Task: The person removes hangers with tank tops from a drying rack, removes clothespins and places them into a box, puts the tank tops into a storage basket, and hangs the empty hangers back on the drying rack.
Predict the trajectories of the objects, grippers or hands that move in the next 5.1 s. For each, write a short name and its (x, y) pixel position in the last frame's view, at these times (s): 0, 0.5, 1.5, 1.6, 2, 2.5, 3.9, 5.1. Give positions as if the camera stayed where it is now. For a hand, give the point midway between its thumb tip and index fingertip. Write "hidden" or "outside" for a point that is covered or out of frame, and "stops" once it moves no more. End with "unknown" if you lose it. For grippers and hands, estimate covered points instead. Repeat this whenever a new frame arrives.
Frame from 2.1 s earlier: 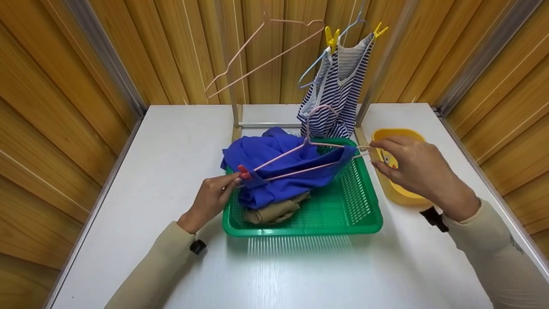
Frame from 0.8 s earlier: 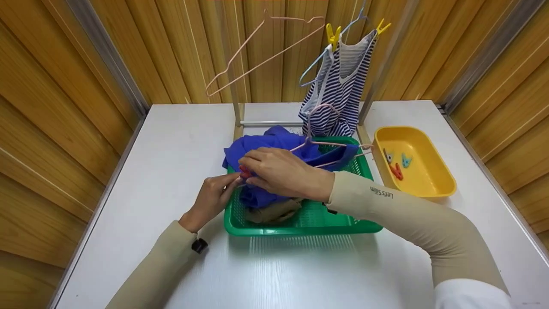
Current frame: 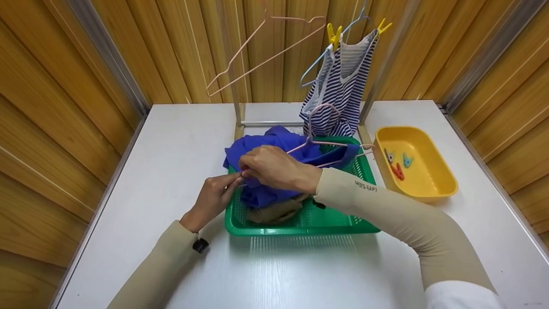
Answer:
red clothespin: hidden hidden (289, 157) (300, 153) (348, 140) (390, 131) (408, 173) hidden
pink wire hanger: (308, 153) (308, 152) (278, 165) (285, 161) (306, 154) stops
blue tank top: (274, 142) (280, 140) (271, 163) (277, 164) stops
right hand: (247, 175) (249, 173) (289, 162) (300, 158) (351, 144) (391, 134) (416, 163) (373, 144)

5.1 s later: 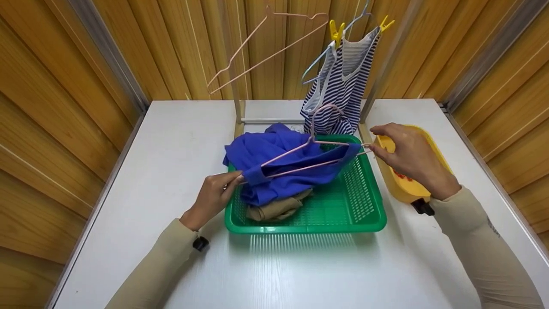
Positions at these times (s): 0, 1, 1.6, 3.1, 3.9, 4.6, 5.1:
left hand: (248, 180) (249, 180) (249, 180) (249, 181) (253, 175) (267, 167) (243, 168)
right hand: (374, 143) (357, 150) (370, 144) (377, 153) (369, 152) (370, 152) (372, 150)

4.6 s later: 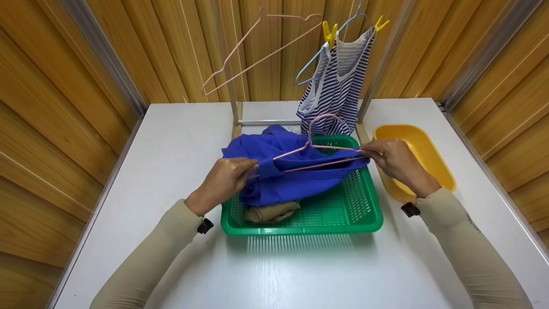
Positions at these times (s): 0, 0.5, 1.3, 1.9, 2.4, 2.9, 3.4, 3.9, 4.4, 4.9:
pink wire hanger: (307, 155) (303, 151) (302, 150) (304, 146) (297, 145) (297, 148) (286, 143) (273, 135) (253, 124) (222, 91)
blue tank top: (287, 167) (281, 166) (273, 166) stops
left hand: (263, 168) (238, 169) (219, 182) (224, 186) (230, 156) (238, 163) (225, 163) (212, 162) (190, 160) (159, 145)
right hand: (366, 152) (368, 150) (371, 148) (376, 146) (367, 146) (362, 150) (369, 146) (361, 163) stops

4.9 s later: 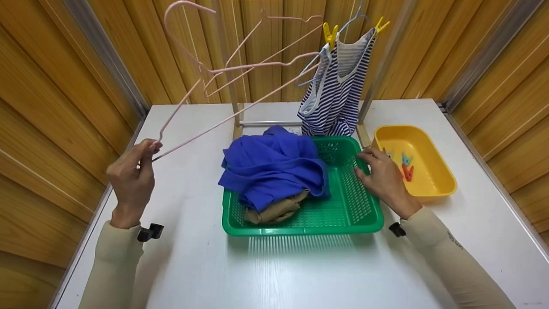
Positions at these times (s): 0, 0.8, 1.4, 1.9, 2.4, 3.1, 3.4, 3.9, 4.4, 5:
pink wire hanger: (223, 93) (241, 51) (271, 36) (282, 37) (285, 40) stops
left hand: (161, 146) (182, 102) (222, 76) (238, 69) (244, 77) (237, 108) (238, 124) (242, 152) (240, 155) (248, 137)

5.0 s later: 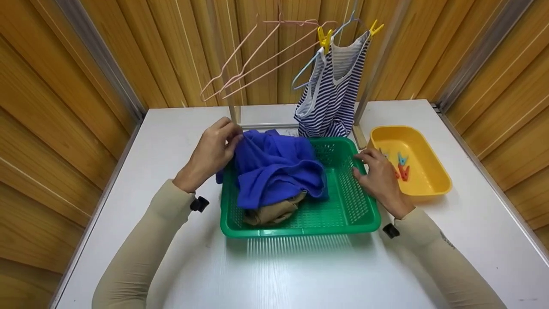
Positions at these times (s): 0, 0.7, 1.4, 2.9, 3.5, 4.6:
blue tank top: (274, 167) (277, 170) (273, 170) (282, 173) (275, 172) (290, 172)
left hand: (245, 139) (276, 184) (240, 153) (288, 176) (248, 144) (290, 181)

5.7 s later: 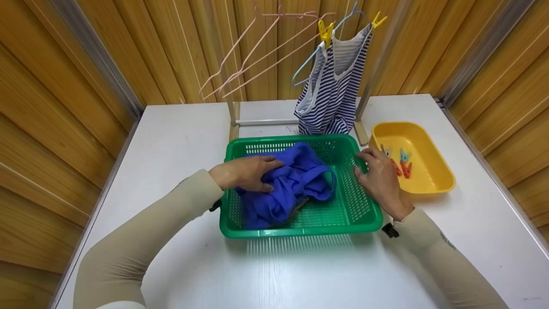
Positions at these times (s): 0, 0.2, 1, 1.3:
left hand: (284, 179) (288, 165) (310, 67) (315, 72)

